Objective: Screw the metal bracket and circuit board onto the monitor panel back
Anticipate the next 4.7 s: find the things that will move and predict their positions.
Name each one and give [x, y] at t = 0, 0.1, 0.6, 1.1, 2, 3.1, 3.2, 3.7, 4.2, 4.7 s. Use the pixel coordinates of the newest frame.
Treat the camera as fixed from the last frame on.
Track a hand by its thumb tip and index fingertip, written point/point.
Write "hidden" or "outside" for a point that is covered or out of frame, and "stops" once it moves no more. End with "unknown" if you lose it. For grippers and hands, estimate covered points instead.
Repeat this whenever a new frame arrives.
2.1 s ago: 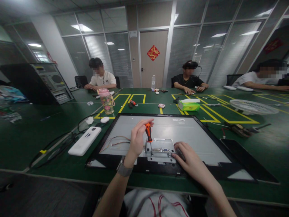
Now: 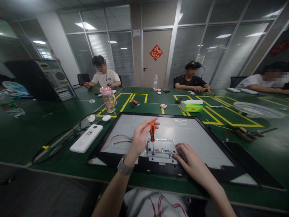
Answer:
left hand: [151, 124]/[158, 120] [156, 127]/[159, 122] [155, 127]/[159, 123] [157, 129]/[159, 124] [155, 127]/[158, 125] [155, 126]/[158, 121] [157, 128]/[158, 124] [153, 125]/[158, 122] [151, 124]/[158, 120] [155, 126]/[159, 122]

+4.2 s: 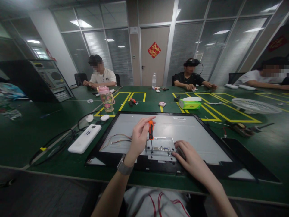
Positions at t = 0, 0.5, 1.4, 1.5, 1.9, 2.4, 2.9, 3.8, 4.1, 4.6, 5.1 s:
left hand: [149, 123]/[156, 118] [153, 125]/[157, 120] [155, 127]/[157, 122] [150, 123]/[157, 119] [152, 124]/[157, 121] [156, 128]/[158, 124] [153, 125]/[157, 126] [150, 123]/[158, 122] [153, 126]/[158, 123] [151, 124]/[154, 122] [151, 123]/[155, 121]

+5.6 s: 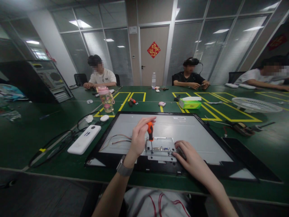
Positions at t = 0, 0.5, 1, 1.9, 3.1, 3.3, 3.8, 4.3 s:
left hand: [147, 123]/[156, 119] [146, 123]/[155, 118] [149, 126]/[157, 120] [156, 129]/[158, 124] [150, 125]/[155, 118] [153, 127]/[157, 120] [154, 127]/[156, 123] [149, 124]/[156, 118]

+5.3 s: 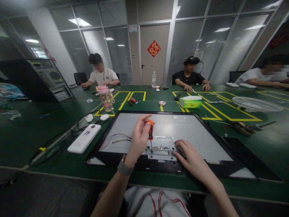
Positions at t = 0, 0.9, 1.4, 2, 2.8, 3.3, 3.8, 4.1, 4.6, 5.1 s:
orange and black screwdriver: [150, 133] [152, 134] [150, 133] [153, 135] [153, 133] [153, 135] [146, 131] [152, 131] [159, 134] [161, 136]
left hand: [149, 122]/[153, 116] [150, 124]/[157, 121] [147, 122]/[155, 118] [154, 126]/[158, 121] [154, 127]/[158, 118] [154, 127]/[158, 120] [148, 121]/[147, 115] [151, 121]/[147, 118] [160, 127]/[157, 123] [161, 129]/[159, 124]

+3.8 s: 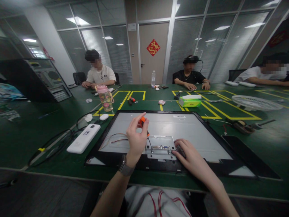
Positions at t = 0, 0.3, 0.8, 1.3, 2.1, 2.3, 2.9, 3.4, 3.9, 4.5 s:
orange and black screwdriver: [146, 130] [152, 131] [159, 134] [160, 135] [171, 137] [169, 135] [167, 135] [167, 135] [165, 136] [164, 135]
left hand: [147, 121]/[146, 115] [151, 121]/[147, 117] [160, 127]/[157, 122] [161, 129]/[159, 124] [178, 131]/[181, 131] [169, 123]/[179, 125] [164, 125]/[172, 121] [166, 127]/[172, 121] [166, 126]/[169, 124] [165, 126]/[169, 124]

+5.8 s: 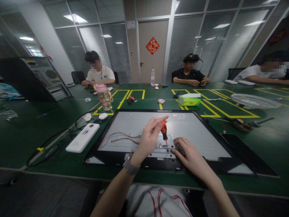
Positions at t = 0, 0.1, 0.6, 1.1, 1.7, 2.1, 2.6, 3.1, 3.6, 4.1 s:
left hand: [162, 123]/[169, 118] [162, 124]/[169, 117] [166, 127]/[168, 120] [165, 127]/[164, 123] [164, 127]/[168, 120] [162, 125]/[168, 119] [165, 127]/[169, 123] [161, 125]/[166, 119] [160, 124]/[168, 121] [163, 125]/[167, 122]

